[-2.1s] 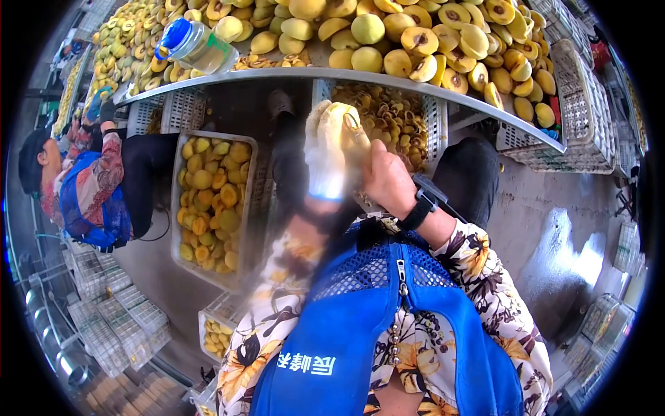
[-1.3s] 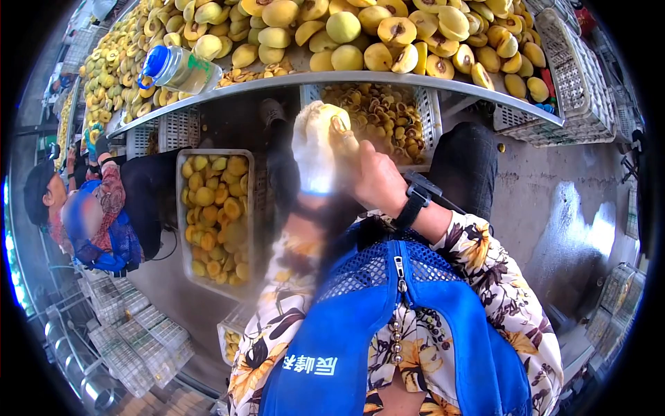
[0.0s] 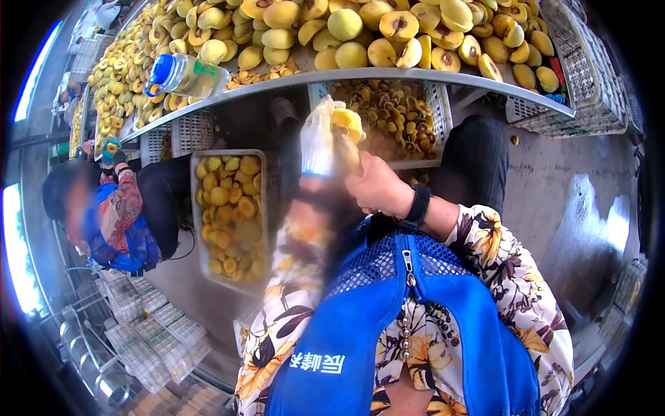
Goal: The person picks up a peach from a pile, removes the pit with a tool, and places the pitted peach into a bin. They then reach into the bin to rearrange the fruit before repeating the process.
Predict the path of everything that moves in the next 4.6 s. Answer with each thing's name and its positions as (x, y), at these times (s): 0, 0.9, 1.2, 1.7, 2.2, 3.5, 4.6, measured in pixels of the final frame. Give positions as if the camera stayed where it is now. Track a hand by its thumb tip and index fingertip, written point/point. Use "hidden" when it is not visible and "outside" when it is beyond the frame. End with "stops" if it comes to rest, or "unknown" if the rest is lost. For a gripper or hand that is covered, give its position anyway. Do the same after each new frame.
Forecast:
wooden-handled pitting tool: (349, 152) (353, 139) (375, 134) (342, 83) (335, 133) (346, 152) (365, 125)
yellow peach half: hidden (270, 33) (275, 33) (310, 100) (302, 126) (343, 126) hidden
left hand: (324, 104)/(339, 107) (255, 83)/(242, 77) (289, 38)/(283, 29) (277, 90)/(306, 88) (262, 116)/(295, 104) (325, 107)/(333, 102) (314, 58)/(295, 55)
right hand: (349, 180)/(349, 176) (354, 156)/(366, 152) (371, 151)/(382, 148) (331, 105)/(334, 86) (336, 154)/(348, 146) (343, 180)/(342, 174) (360, 142)/(363, 133)

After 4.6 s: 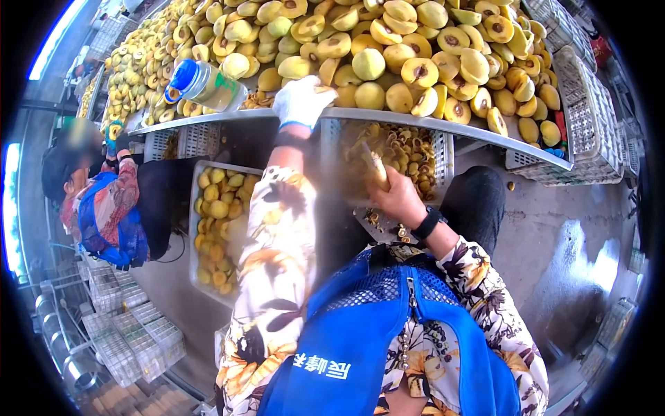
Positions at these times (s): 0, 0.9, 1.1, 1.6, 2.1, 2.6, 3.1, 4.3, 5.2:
wooden-handled pitting tool: (376, 168) (354, 162) (358, 167) (359, 172) (352, 182) (346, 189) (356, 179) (359, 170) (359, 190)
yellow peach half: (317, 94) (336, 149) (340, 151) (344, 151) (353, 159) (319, 157) hidden hidden hidden
yellow peach half: (296, 68) (296, 68) (296, 68) (296, 68) (296, 68) (296, 68) (296, 68) (347, 151) (355, 167)
left hand: (336, 94)/(318, 87) (309, 141)/(325, 130) (316, 143)/(328, 131) (319, 128)/(336, 127) (338, 136)/(343, 138) (297, 143)/(321, 151) (288, 89)/(268, 71) (314, 151)/(334, 141) (336, 149)/(348, 147)
right hand: (369, 185)/(372, 176) (362, 184)/(367, 163) (365, 191)/(372, 175) (361, 193)/(367, 183) (350, 204)/(356, 194) (344, 208)/(340, 202) (356, 191)/(366, 190) (366, 192)/(373, 179) (356, 210)/(359, 197)

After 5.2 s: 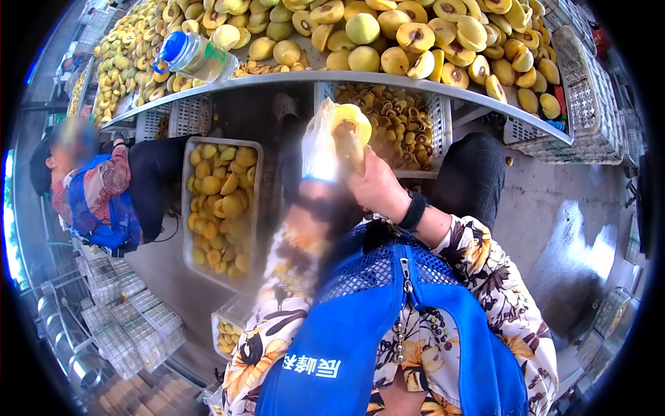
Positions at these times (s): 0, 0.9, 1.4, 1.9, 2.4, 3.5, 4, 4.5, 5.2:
wooden-handled pitting tool: (354, 152) (361, 141) (362, 144) (361, 117) (348, 118) (351, 133) (356, 134) (347, 140) (341, 146)
yellow peach half: (350, 126) (246, 159) hidden hidden hidden hidden hidden hidden hidden
yellow peach half: (287, 52) (287, 52) (287, 52) (277, 47) (332, 101) (346, 115) (352, 114) (342, 114) (338, 117)
left hand: (329, 107)/(342, 106) (220, 154)/(244, 149) (265, 67)/(248, 66) (267, 43)/(273, 36) (294, 88)/(317, 82) (330, 94)/(345, 96) (342, 91)/(355, 96) (320, 96)/(334, 95) (324, 96)/(334, 101)
right hand: (352, 172)/(355, 160) (355, 162)/(355, 159) (357, 160)/(368, 157) (357, 135)/(366, 125) (359, 144)/(366, 132) (362, 160)/(370, 147) (362, 158)/(370, 146) (351, 160)/(355, 152) (341, 171)/(334, 166)

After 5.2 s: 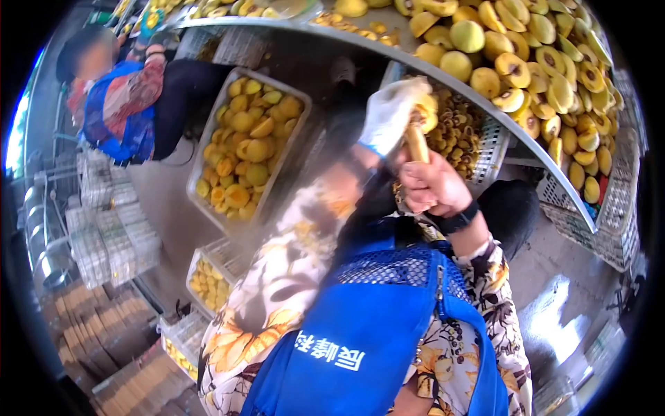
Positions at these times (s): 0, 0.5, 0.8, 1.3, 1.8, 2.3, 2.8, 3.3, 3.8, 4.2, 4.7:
wooden-handled pitting tool: (416, 144) (412, 145) (443, 156) (465, 86) (450, 103) (451, 122) (436, 133) (432, 130) (427, 135) (422, 140) (417, 138)
yellow peach half: (423, 23) (423, 23) (424, 20) (418, 88) (420, 113) (412, 99) (428, 108) (431, 106) (430, 106) (427, 111) (403, 108)
left hand: (417, 86)/(423, 95) (332, 58)/(320, 45) (436, 21)/outside (412, 60)/(426, 79) (435, 103)/(444, 105) (400, 75)/(427, 86) (417, 88)/(432, 88) (425, 88)/(433, 85) (421, 73)/(430, 80) (430, 84)/(434, 90) (397, 77)/(412, 93)
right hand: (405, 169)/(400, 160) (406, 159)/(410, 157) (435, 169)/(444, 166) (445, 102)/(439, 82) (445, 120)/(452, 111) (439, 143)/(450, 139) (433, 160)/(438, 159) (427, 157)/(434, 151) (422, 158)/(426, 153) (414, 163)/(409, 159) (408, 164)/(405, 161)

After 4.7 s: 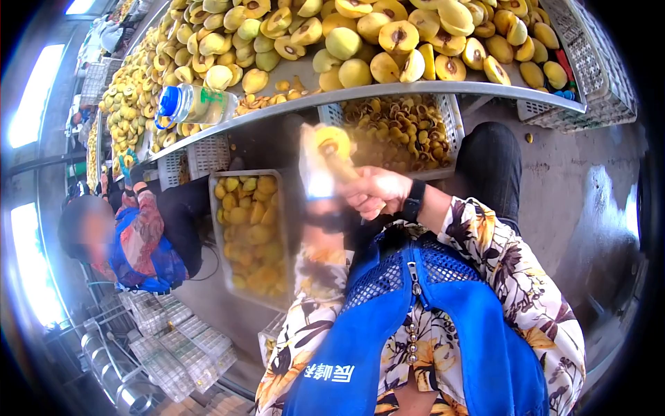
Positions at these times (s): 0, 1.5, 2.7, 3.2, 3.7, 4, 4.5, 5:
wooden-handled pitting tool: (342, 168) (397, 128) (350, 150) (344, 157) (348, 170) (336, 170) (351, 154) (382, 146)
yellow peach half: (306, 31) (307, 26) (333, 134) (332, 136) (332, 138) (335, 138) hidden hidden
yellow peach half: (325, 60) (325, 60) (325, 60) (325, 60) (325, 60) (325, 60) (325, 60) (308, 58)
left hand: (302, 129)/(326, 129) (319, 23)/(299, 21) (306, 132)/(312, 119) (312, 127)/(319, 120) (322, 128)/(323, 122) (306, 126)/(323, 124) (246, 172)/(233, 171) (316, 55)/(302, 46)
right hand: (346, 194)/(343, 193) (388, 145)/(391, 140) (362, 180)/(369, 167) (346, 178)/(349, 166) (346, 190)/(343, 185) (338, 189)/(335, 189) (365, 172)/(364, 176) (378, 161)/(380, 160)

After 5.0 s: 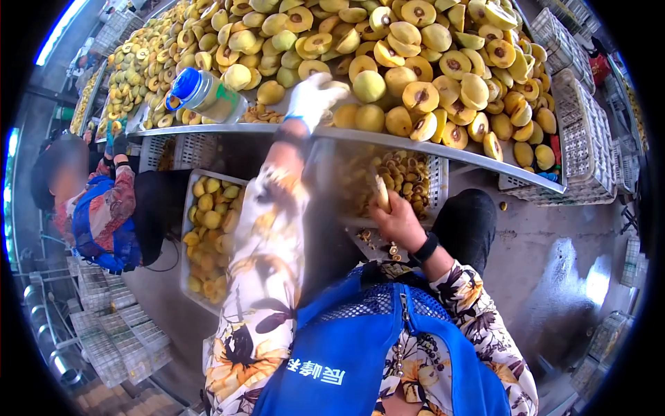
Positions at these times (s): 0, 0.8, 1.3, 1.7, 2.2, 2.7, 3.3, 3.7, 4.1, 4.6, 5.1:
wooden-handled pitting tool: (380, 192) (350, 187) (341, 202) (348, 211) (364, 199) (362, 191) (348, 154) (352, 185) (354, 192) (344, 198) (349, 201)
greenish-yellow peach half: (369, 85) (340, 166) (339, 175) (349, 180) (231, 225) hidden hidden hidden hidden hidden hidden
yellow peach half: (337, 92) (323, 110) (323, 110) (323, 110) (323, 110) (337, 93) (328, 185) (335, 182) (345, 183) (361, 177) (369, 186)
left hand: (344, 91)/(332, 77) (310, 150)/(336, 147) (324, 157)/(334, 159) (337, 162)/(346, 161) (229, 212)/(223, 210) (340, 93)/(330, 78) (300, 155)/(330, 153) (304, 161)/(331, 156) (324, 168)/(334, 157) (330, 159)/(342, 158) (334, 155)/(343, 159)
right hand: (373, 205)/(374, 205) (352, 216)/(360, 203) (342, 221)/(343, 215) (343, 235)/(340, 228) (358, 213)/(362, 211) (357, 214)/(364, 204) (339, 178)/(339, 156) (358, 206)/(367, 196) (355, 223)/(366, 209) (349, 217)/(346, 198) (347, 226)/(348, 225)

